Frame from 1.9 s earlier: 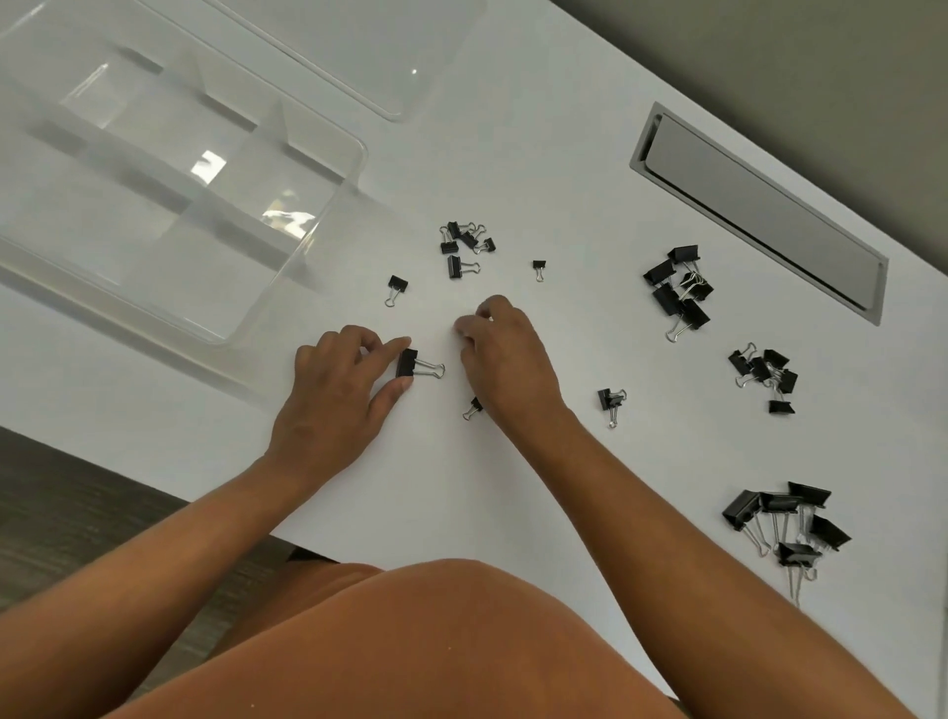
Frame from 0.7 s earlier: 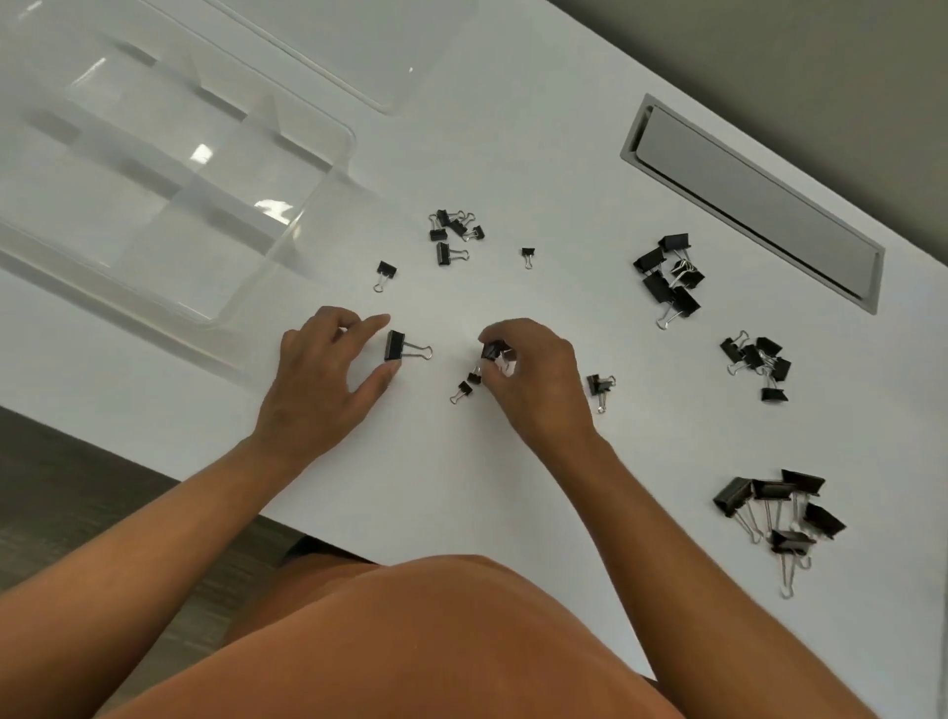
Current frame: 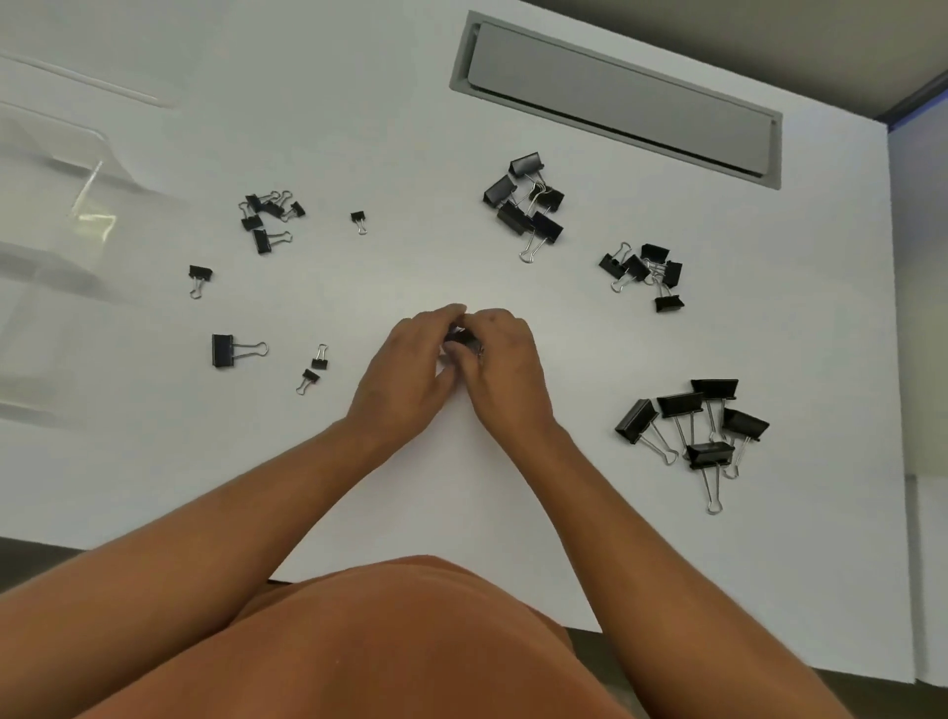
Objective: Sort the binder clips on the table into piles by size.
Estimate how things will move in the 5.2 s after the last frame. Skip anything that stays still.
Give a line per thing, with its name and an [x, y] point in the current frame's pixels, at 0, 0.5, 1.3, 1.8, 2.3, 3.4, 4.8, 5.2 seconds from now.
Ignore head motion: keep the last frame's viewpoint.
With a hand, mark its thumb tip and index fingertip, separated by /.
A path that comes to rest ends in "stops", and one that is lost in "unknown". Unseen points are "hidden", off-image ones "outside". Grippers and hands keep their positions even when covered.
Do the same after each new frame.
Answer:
medium black binder clip: [228, 350] [228, 350] [228, 350] [228, 350] [228, 350] [502, 373] [676, 287] [676, 287]
medium-small black binder clip: [464, 336] [467, 353] [457, 360] [460, 355] stops
medium-small black binder clip: [444, 343] [454, 351] [467, 362] [475, 370] stops
left hand: [456, 362]/[458, 311] [452, 362]/[461, 329] [410, 368]/[436, 320] [324, 421]/[337, 397] [239, 368]/[197, 318] [484, 365]/[500, 357] [601, 318]/[628, 314] [406, 366]/[437, 364]
right hand: [457, 342]/[450, 332] [479, 361]/[468, 350] [460, 365]/[455, 354] [458, 364]/[454, 347] [340, 409]/[328, 367] [492, 381]/[509, 360] [668, 325]/[690, 305] [526, 362]/[521, 345]

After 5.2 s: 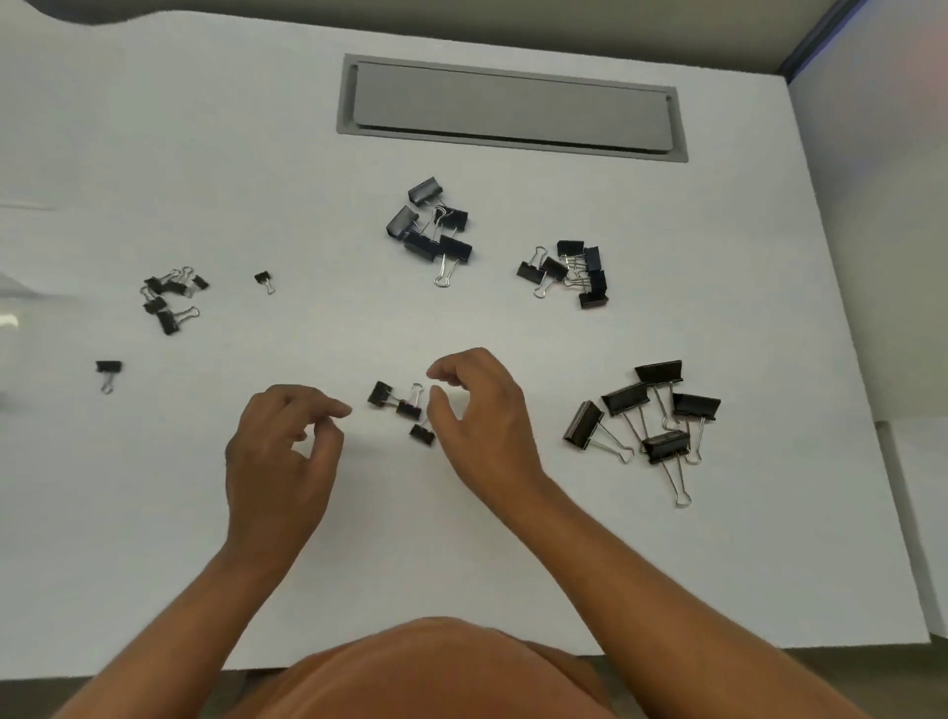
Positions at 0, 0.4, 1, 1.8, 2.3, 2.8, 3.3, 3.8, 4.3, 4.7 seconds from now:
medium-small black binder clip: [169, 320] [169, 320] [169, 320] [174, 336] [189, 360] [250, 421] [404, 398] [403, 377] stops
small black binder clip: [110, 368] [110, 368] [110, 368] [111, 380] [134, 385] [192, 432] [240, 446] [237, 445] [239, 470] [216, 459]
left hand: [315, 425]/[344, 417] [161, 470]/[183, 459] [100, 454]/[114, 428] [110, 382]/[110, 370] [136, 390]/[125, 372] [183, 439]/[201, 422] [241, 453]/[242, 431] [194, 471]/[196, 444] [200, 479]/[205, 446] [165, 458]/[184, 434]
right hand: [441, 393]/[432, 378] [237, 471]/[236, 424] [221, 447]/[225, 432] [170, 372]/[171, 331] [180, 373]/[170, 349] [240, 403]/[229, 399] [389, 417]/[389, 386] [216, 456]/[228, 427] [236, 464]/[245, 424] [211, 474]/[215, 424]

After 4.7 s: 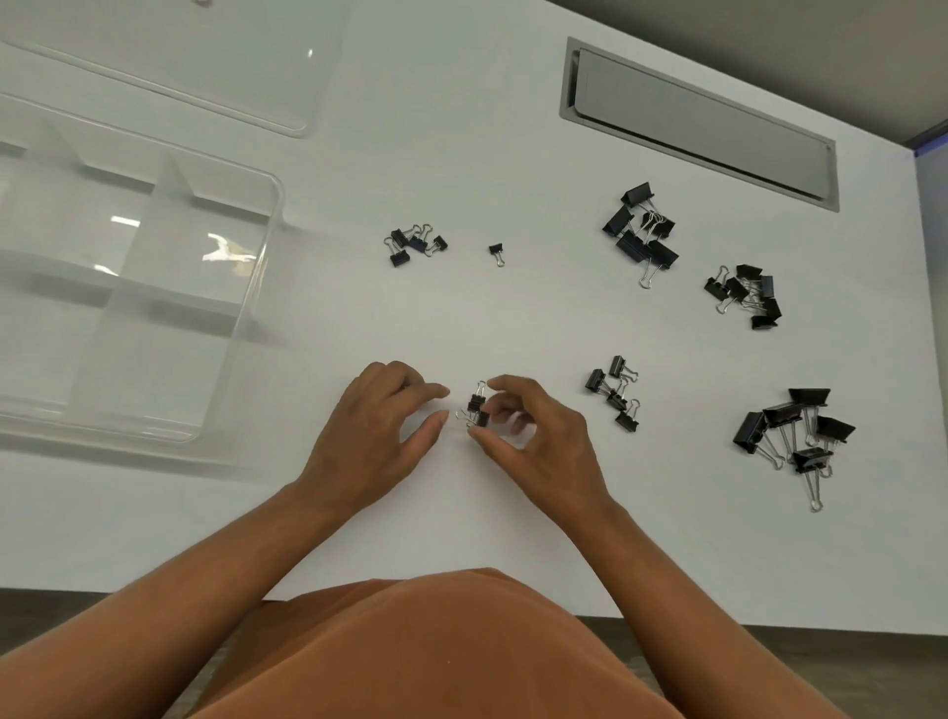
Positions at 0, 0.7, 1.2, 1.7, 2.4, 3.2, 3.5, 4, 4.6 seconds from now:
small black binder clip: [480, 418] [429, 363] [429, 363] [429, 363] [415, 401] hidden hidden hidden hidden
small black binder clip: [398, 258] [402, 258] [388, 286] [402, 346] [655, 496] stops
small black binder clip: [398, 239] [394, 257] [391, 270] [405, 332] [408, 365] [556, 444] [574, 437] hidden hidden
tiny black binder clip: [476, 406] [476, 406] [476, 406] [476, 406] [476, 406] [476, 406] [476, 406] [476, 406] [507, 405]
tiny black binder clip: [478, 399] [478, 399] [478, 399] [478, 399] [478, 399] [478, 399] [478, 399] [478, 399] [508, 397]
left hand: [435, 410]/[436, 389] [405, 256]/[395, 222] [393, 285]/[379, 249] [399, 351]/[394, 319] [357, 392]/[357, 319] [435, 431]/[448, 409] [522, 286]/[523, 255] [467, 389]/[463, 373] [496, 425]/[488, 391]
right hand: [477, 431]/[490, 386] [444, 292]/[434, 261] [460, 282]/[456, 252] [443, 342]/[427, 325] [413, 393]/[410, 336] [565, 490]/[541, 465] [570, 485]/[554, 462] [588, 482]/[571, 462] [583, 483]/[563, 457]

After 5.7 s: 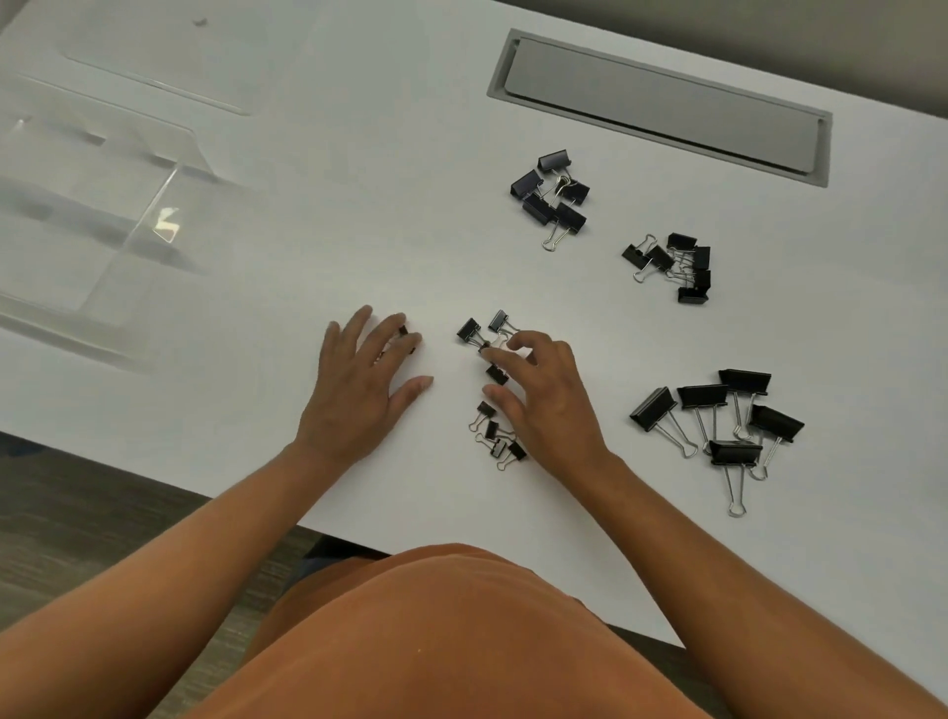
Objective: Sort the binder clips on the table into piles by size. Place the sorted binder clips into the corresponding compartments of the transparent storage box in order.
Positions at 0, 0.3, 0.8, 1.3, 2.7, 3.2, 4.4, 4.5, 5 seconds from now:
medium-small black binder clip: [499, 322] [499, 322] [492, 306] [503, 301] stops
tiny black binder clip: hidden hidden hidden [419, 320] [401, 354] [415, 340] [217, 290] [195, 285] outside
tiny black binder clip: [403, 331] [409, 327] [418, 322] [428, 317] [409, 335] [432, 304] [356, 325] [309, 321] [75, 284]
left hand: [422, 374]/[408, 343] [437, 335]/[414, 339] [438, 304]/[421, 312] [428, 375]/[425, 325] [392, 360]/[385, 355] [409, 348]/[407, 341] [264, 307]/[273, 304] [190, 281]/[203, 283] outside
right hand: [493, 384]/[493, 351] [490, 377]/[493, 340] [478, 330]/[475, 303] [469, 423]/[457, 383] [422, 322]/[384, 316] [426, 321]/[412, 305] [331, 298]/[322, 303] [274, 283]/[268, 297] [5, 233]/outside

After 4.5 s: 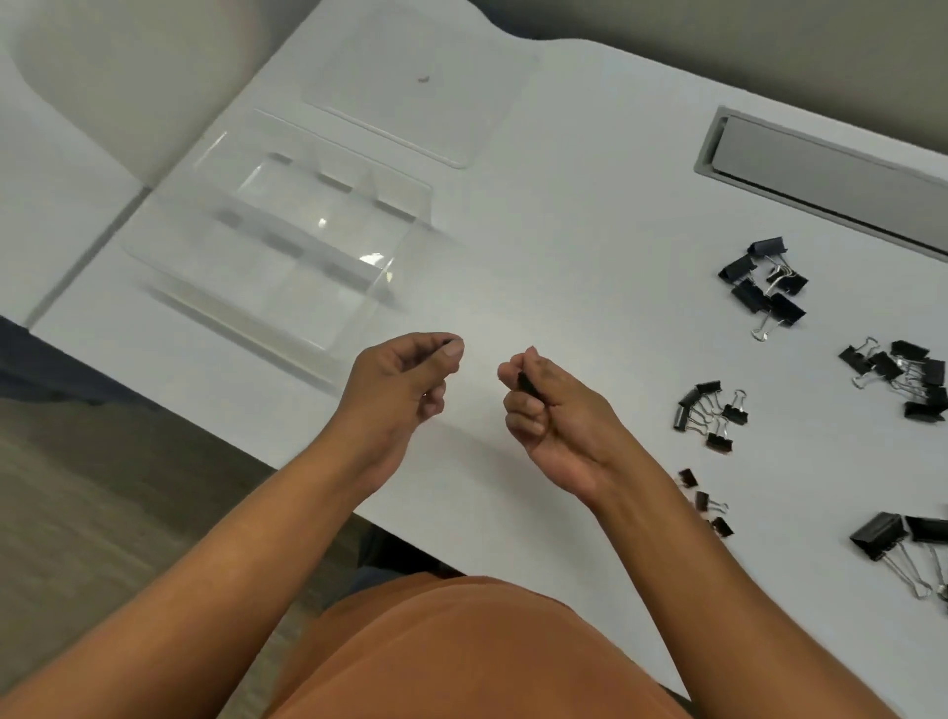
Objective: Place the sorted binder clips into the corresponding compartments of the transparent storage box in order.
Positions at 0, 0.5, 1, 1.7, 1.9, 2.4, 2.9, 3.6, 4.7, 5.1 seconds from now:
small black binder clip: [721, 528] [721, 528] [721, 528] [721, 528] [721, 528] [721, 528] [721, 528] [711, 519] [757, 531] hidden
small black binder clip: [696, 527] [696, 527] [696, 527] [696, 527] [696, 527] [696, 527] [696, 527] [696, 527] [684, 509] [669, 500]
small black binder clip: [687, 479] [687, 479] [687, 479] [687, 479] [687, 479] [687, 479] [679, 479] [666, 480] hidden hidden
tiny black binder clip: [446, 344] [195, 222] [200, 239] [207, 261] stops
tiny black binder clip: [527, 385] [333, 327] [277, 280] [206, 222] [209, 223] stops
left hand: [460, 347]/[463, 347] [167, 213]/[171, 216] [180, 213]/[192, 209] [115, 262]/[136, 246] [113, 258]/[130, 241] [210, 284]/[224, 270] [517, 413]/[538, 409] [667, 483]/[667, 470] [682, 509]/[661, 499] [664, 510]/[652, 498]
right hand: [523, 353]/[519, 367] [290, 276]/[280, 301] [176, 218]/[205, 252] [178, 196]/[178, 209] [195, 210]/[168, 203] [315, 296]/[284, 278] [604, 439]/[599, 409] [726, 535]/[713, 511] [742, 539]/[746, 517] [703, 507]/[709, 475]

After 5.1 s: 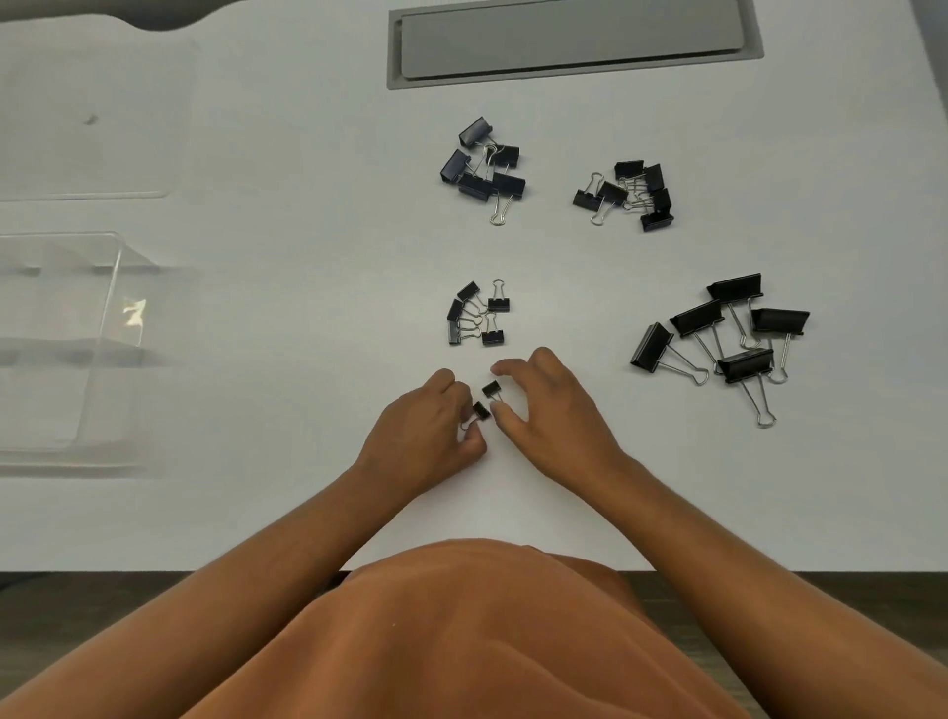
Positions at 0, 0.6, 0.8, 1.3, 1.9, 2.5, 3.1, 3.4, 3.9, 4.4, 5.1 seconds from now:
small black binder clip: [480, 411] [474, 414] [475, 412] [463, 417] [232, 403] outside outside outside hidden hidden hidden
small black binder clip: hidden hidden hidden hidden [136, 405] outside outside outside hidden hidden hidden
small black binder clip: [492, 390] [498, 408] [499, 402] [511, 398] [272, 396] outside outside outside hidden hidden hidden
left hand: [473, 423]/[459, 417] [468, 422]/[450, 409] [483, 420]/[467, 387] [481, 421]/[447, 413] [207, 373]/[217, 402] outside outside outside outside [197, 364]/[198, 357] [460, 351]/[461, 322]
right hand: [497, 404]/[497, 372] [499, 416]/[502, 380] [498, 409]/[498, 388] [504, 395]/[519, 401] [277, 395]/[279, 411] outside outside outside outside [244, 367]/[234, 358] [481, 350]/[487, 322]

